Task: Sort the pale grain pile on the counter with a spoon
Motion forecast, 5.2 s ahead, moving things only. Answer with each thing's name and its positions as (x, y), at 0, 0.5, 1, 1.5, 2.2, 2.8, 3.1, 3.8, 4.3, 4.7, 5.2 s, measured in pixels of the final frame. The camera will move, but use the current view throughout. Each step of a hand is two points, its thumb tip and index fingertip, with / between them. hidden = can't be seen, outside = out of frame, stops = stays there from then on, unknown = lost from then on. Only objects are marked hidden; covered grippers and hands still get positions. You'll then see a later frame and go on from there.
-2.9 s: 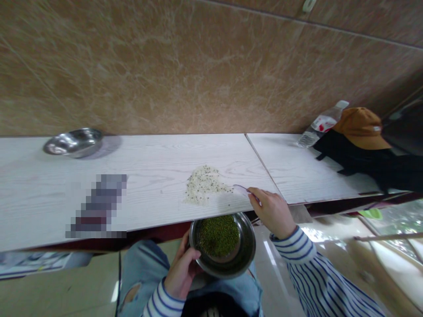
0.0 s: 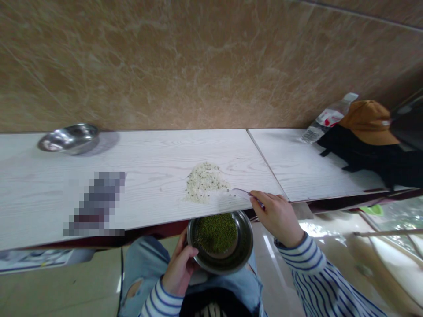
steel bowl of green mung beans: (220, 241) (220, 242) (219, 242) (218, 242) (218, 242) (218, 243) (218, 242) (215, 243) (205, 242) stops
clear plastic spoon-like scraper: (241, 193) (237, 191) (236, 192) (235, 194) (234, 197) (231, 202) (229, 205) (221, 206) (196, 198) (201, 186) (212, 172)
left hand: (197, 249)/(191, 225) (196, 249)/(190, 224) (196, 249)/(189, 225) (195, 251)/(188, 225) (194, 251)/(187, 226) (194, 252)/(189, 226) (195, 251)/(189, 225) (191, 251)/(186, 226) (182, 250)/(178, 226) stops
right hand: (253, 199)/(249, 195) (250, 196)/(246, 192) (249, 197)/(245, 193) (249, 197)/(244, 194) (247, 198)/(242, 196) (244, 205)/(238, 202) (244, 208)/(238, 206) (235, 210)/(230, 206) (207, 200)/(205, 198) (211, 187)/(211, 185) (223, 176)/(221, 174)

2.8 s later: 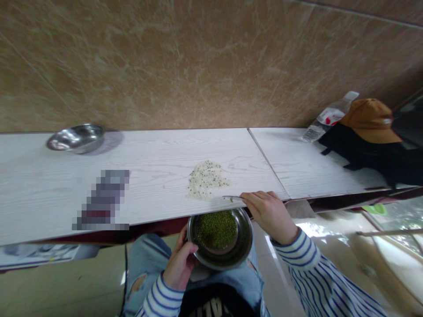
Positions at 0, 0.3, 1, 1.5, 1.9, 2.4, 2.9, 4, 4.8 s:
steel bowl of green mung beans: (220, 238) (220, 237) (217, 238) (207, 236) stops
clear plastic spoon-like scraper: (232, 198) (231, 201) (223, 202) (198, 194) (204, 183) (214, 170) (214, 174) (211, 180) (224, 184)
left hand: (197, 246)/(192, 221) (198, 245)/(192, 221) (194, 245)/(189, 222) (185, 244)/(181, 222) stops
right hand: (245, 201)/(240, 198) (245, 204)/(239, 202) (236, 206)/(231, 202) (209, 196)/(207, 194) (213, 184)/(213, 182) (224, 173)/(223, 171) (225, 177)/(223, 175) (222, 181)/(219, 180) (236, 185)/(233, 183)

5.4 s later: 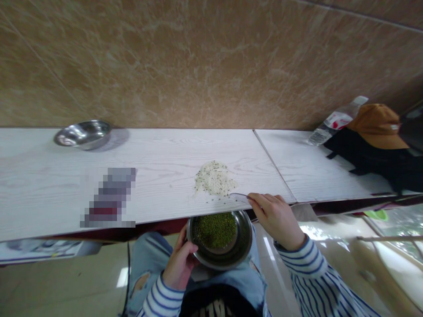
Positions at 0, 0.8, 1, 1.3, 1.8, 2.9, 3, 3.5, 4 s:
clear plastic spoon-like scraper: (239, 196) (236, 198) (235, 198) (235, 197) (232, 199) (228, 201) (227, 201) (225, 198) (214, 201)
right hand: (252, 201)/(248, 199) (250, 203)/(245, 200) (249, 203)/(244, 199) (248, 200)/(243, 197) (245, 201)/(241, 199) (242, 202)/(237, 200) (241, 202)/(236, 200) (238, 199)/(233, 197) (226, 203)/(222, 200)

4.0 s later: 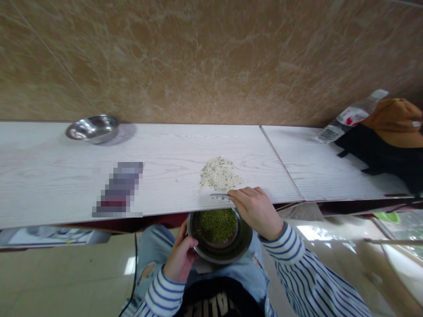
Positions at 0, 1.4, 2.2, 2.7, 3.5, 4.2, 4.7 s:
steel bowl of green mung beans: (220, 232) (208, 233) (213, 232) (215, 234) stops
clear plastic spoon-like scraper: (220, 196) (202, 184) (210, 184) (216, 194) (213, 186) (216, 184) (213, 187)
left hand: (198, 240)/(192, 216) (185, 240)/(182, 216) (189, 238)/(186, 215) (191, 241)/(187, 216) stops
right hand: (232, 198)/(228, 196) (211, 191)/(208, 188) (224, 184)/(220, 184) (230, 194)/(225, 194) (226, 186)/(222, 186) (229, 186)/(225, 185) (226, 189)/(222, 188)

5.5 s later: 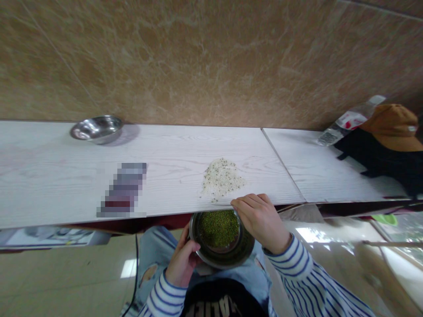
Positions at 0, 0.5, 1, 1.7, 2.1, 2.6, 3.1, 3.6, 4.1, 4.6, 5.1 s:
steel bowl of green mung beans: (222, 236) (220, 236) (215, 235) (202, 236) (205, 235) (212, 234) (214, 234) (213, 234) (213, 234) (215, 235) (216, 235)
clear plastic spoon-like scraper: (223, 204) (223, 203) (222, 195) (189, 194) (204, 185) (219, 176) (227, 168) (217, 176) (214, 184) (221, 188) (227, 191)
pile of pale grains mixed with green beans: (221, 178) (222, 178) (221, 176) (216, 176) (218, 174) (218, 170) (220, 173) (219, 172) (218, 172) (220, 174) (221, 175)
left hand: (199, 244)/(193, 219) (198, 245)/(192, 219) (192, 243)/(187, 220) (181, 244)/(178, 221) (183, 243)/(180, 219) (189, 241)/(185, 218) (191, 240)/(187, 218) (190, 239)/(186, 218) (190, 240)/(186, 217) (192, 241)/(186, 218) (194, 241)/(189, 218)
right hand: (237, 208)/(232, 206) (238, 208)/(232, 206) (236, 199)/(231, 196) (198, 204)/(195, 200) (210, 193)/(209, 189) (226, 182)/(225, 179) (236, 173)/(234, 171) (228, 178)/(225, 179) (224, 184)/(221, 184) (232, 192)/(228, 190) (240, 195)/(234, 191)

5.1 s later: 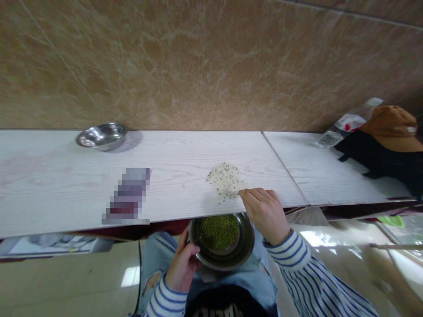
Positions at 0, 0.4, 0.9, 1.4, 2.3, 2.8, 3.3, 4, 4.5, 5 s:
clear plastic spoon-like scraper: (231, 195) (231, 199) (237, 202) (242, 207) (241, 200) (239, 206) (237, 206) (234, 200) stops
right hand: (244, 199)/(238, 195) (245, 205)/(240, 200) (252, 211)/(247, 206) (258, 217)/(253, 212) (254, 207)/(249, 203) (254, 214)/(248, 210) (254, 215)/(248, 211) (248, 208)/(243, 204) stops

